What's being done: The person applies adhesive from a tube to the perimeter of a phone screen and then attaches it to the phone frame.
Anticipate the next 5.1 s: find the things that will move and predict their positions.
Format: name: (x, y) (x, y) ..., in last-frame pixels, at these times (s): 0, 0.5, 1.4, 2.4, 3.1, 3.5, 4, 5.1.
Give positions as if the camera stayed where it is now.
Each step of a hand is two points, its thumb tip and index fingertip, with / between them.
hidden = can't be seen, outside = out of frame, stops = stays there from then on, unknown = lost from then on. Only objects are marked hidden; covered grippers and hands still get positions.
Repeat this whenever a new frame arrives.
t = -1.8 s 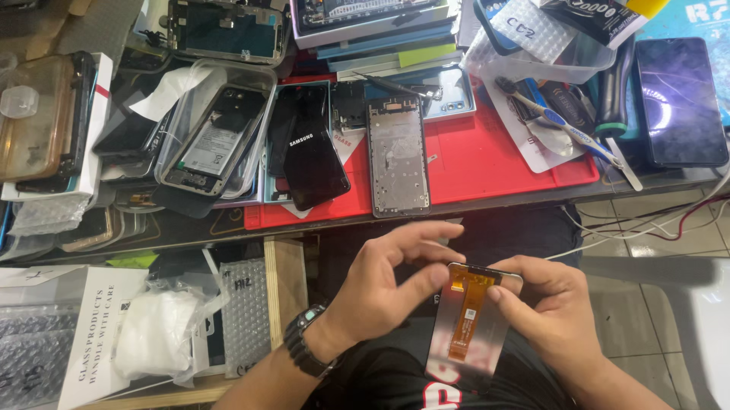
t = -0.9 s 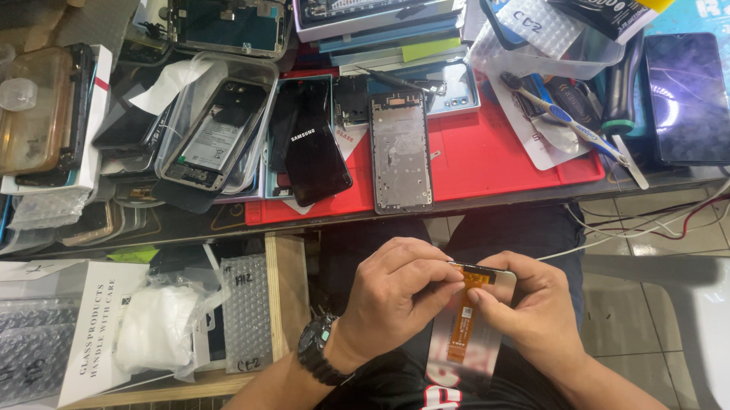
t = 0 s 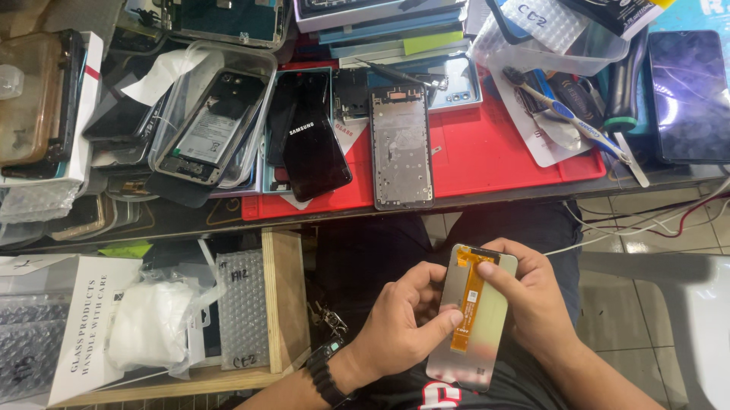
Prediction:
phone screen with orange flex cable: (471, 317) (465, 320) (465, 320) (478, 310) (546, 172) (541, 172) (518, 122) (508, 115)
black and white adhesive tube: (618, 10) (618, 10) (618, 10) (618, 10) (618, 10) (618, 10) (618, 10) outside
left hand: (457, 313)/(458, 287) (451, 295)/(445, 244) (462, 313)/(465, 278) (460, 343)/(459, 264) (451, 298)/(445, 251) (448, 296)/(443, 252) (447, 305)/(442, 266) (436, 293)/(421, 297)
right hand: (483, 267)/(477, 265) (468, 294)/(469, 274) (470, 307)/(472, 272) (526, 275)/(512, 247) (546, 225)/(572, 195) (555, 226)/(567, 202) (521, 177)/(538, 149) (574, 20)/outside

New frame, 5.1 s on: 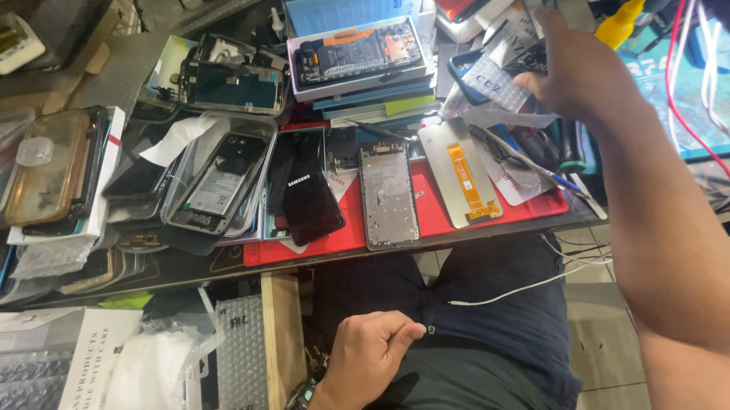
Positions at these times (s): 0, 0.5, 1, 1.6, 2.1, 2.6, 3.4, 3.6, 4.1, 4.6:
phone screen with orange flex cable: (460, 172) (460, 172) (460, 172) (460, 172) (460, 172) (460, 172) (483, 183) (487, 186) (530, 283) (501, 314)
black and white adhesive tube: (532, 61) (519, 269) (576, 312) (605, 299) (643, 296) (618, 299) (575, 276) (582, 275) (620, 316) (579, 315)
small white tube cap: hidden (474, 280) (527, 294) (560, 285) (546, 199) stops
left hand: (425, 324)/(412, 330) (441, 329)/(427, 271) (544, 288)/(538, 284) (561, 289)/(553, 274) (547, 202)/(542, 198) (554, 199)/(571, 189) (477, 178)/(503, 171) (476, 179)/(512, 170) (549, 320)/(554, 243) (517, 327)/(510, 300)
right hand: (520, 85)/(544, 11) (526, 285)/(519, 244) (540, 321)/(542, 300) (573, 305)/(568, 282) (617, 295)/(631, 270) (594, 295)/(605, 279) (543, 276)/(555, 265) (552, 277)/(564, 264) (574, 311)/(602, 299) (536, 313)/(558, 297)

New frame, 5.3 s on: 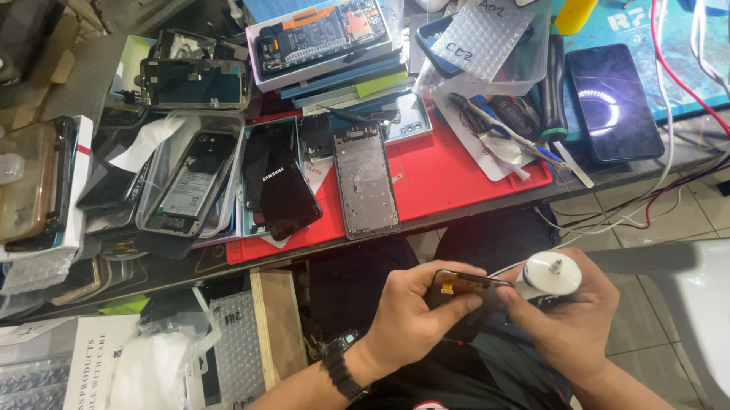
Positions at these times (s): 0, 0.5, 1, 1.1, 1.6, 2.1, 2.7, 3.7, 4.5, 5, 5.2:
phone screen with orange flex cable: (465, 303) (452, 296) (446, 296) (442, 291) (422, 306) (406, 298) (400, 303) (405, 307) stops
black and white adhesive tube: (545, 285) (520, 263) (507, 278) (511, 277) (519, 274) (498, 265) (487, 266) (486, 271) (488, 271) stops
left hand: (480, 302)/(480, 267) (460, 309)/(462, 295) (459, 311)/(458, 288) (452, 306)/(453, 282) (432, 291)/(442, 265) (415, 278)/(425, 263) (415, 288)/(426, 264) (420, 291)/(429, 268) (418, 290)/(429, 267) stops
right hand: (503, 288)/(522, 273) (489, 283)/(491, 253) (499, 295)/(492, 253) (506, 297)/(503, 252) (517, 295)/(503, 245) (514, 283)/(489, 242) (496, 280)/(472, 237) (489, 284)/(466, 241) (499, 281)/(474, 243) (505, 277)/(479, 241) (501, 275)/(477, 240)

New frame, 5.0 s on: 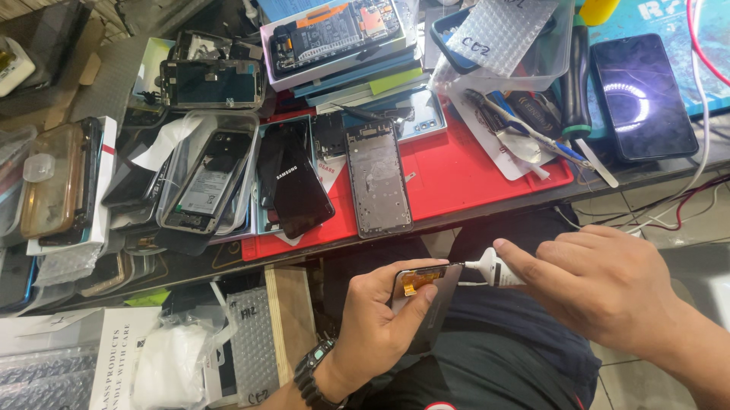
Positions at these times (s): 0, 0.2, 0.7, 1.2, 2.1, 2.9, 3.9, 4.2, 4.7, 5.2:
phone screen with orange flex cable: (423, 305) (424, 305) (424, 304) (431, 301) (447, 300) (450, 298) (454, 299) (453, 299) (452, 299) (448, 297)
left hand: (432, 289)/(442, 267) (432, 288)/(442, 266) (432, 288)/(442, 266) (439, 292)/(444, 265) (445, 292)/(442, 261) (442, 290)/(435, 261) (443, 289)/(437, 261) (443, 289)/(436, 262) (441, 289)/(434, 262) (435, 285)/(426, 259)
right hand: (526, 280)/(499, 243) (522, 278)/(497, 241) (524, 279)/(500, 241) (525, 280)/(504, 239) (520, 275)/(500, 238) (515, 280)/(496, 241) (511, 282)/(496, 242) (513, 285)/(496, 244) stops

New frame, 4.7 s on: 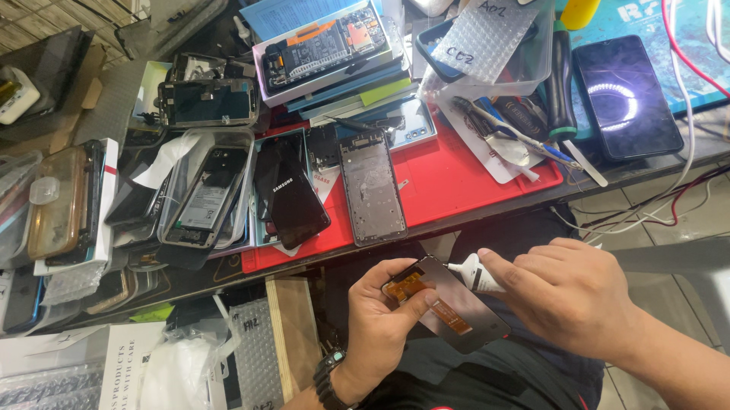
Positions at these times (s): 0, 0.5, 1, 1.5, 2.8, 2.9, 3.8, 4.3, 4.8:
phone screen with orange flex cable: (445, 304) (441, 302) (433, 299) (424, 296) (396, 287) (395, 287) (378, 281) (370, 278) (367, 275)
black and white adhesive tube: (492, 277) (491, 279) (489, 282) (487, 285) (486, 293) stops
left hand: (434, 294)/(426, 268) (428, 290)/(418, 265) (419, 286)/(408, 262) (407, 284)/(396, 258) (374, 277)/(357, 248) (373, 277)/(356, 248) (350, 270)/(334, 246) (339, 266)/(323, 243) (334, 261)/(317, 240)
right hand: (503, 289)/(481, 252) (503, 293)/(479, 255) (503, 295)/(477, 258) (499, 294)/(478, 263) (496, 298)/(476, 271) (496, 299)/(476, 271) (501, 301)/(479, 273) stops

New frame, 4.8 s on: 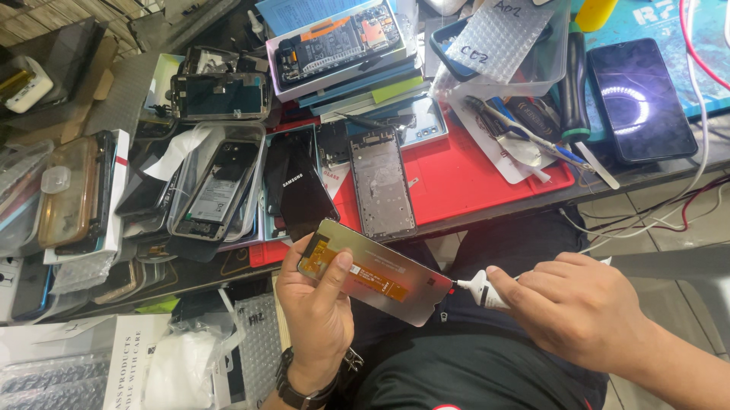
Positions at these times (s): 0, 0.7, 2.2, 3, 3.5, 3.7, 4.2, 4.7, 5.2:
phone screen with orange flex cable: (374, 271) (373, 270) (484, 294) (448, 300) (443, 302) (442, 302) (438, 288) (443, 279) (442, 281)
black and white adhesive tube: (498, 294) (500, 294) (578, 254) (613, 221) (579, 223) (578, 223) (532, 248) (497, 262) (494, 260)
left hand: (342, 256)/(325, 235) (342, 253)/(327, 232) (467, 300)/(453, 234) (443, 277)/(449, 247) (433, 274)/(437, 244) (433, 273)/(434, 243) (436, 270)/(439, 240) (442, 271)/(448, 246) (443, 271)/(449, 246)
right hand: (508, 301)/(491, 271) (507, 301)/(492, 271) (533, 268)/(557, 239) (594, 199)/(603, 208) (585, 202)/(573, 191) (584, 206)/(576, 186) (517, 260)/(522, 224) (495, 274)/(486, 235) (494, 273)/(482, 234)

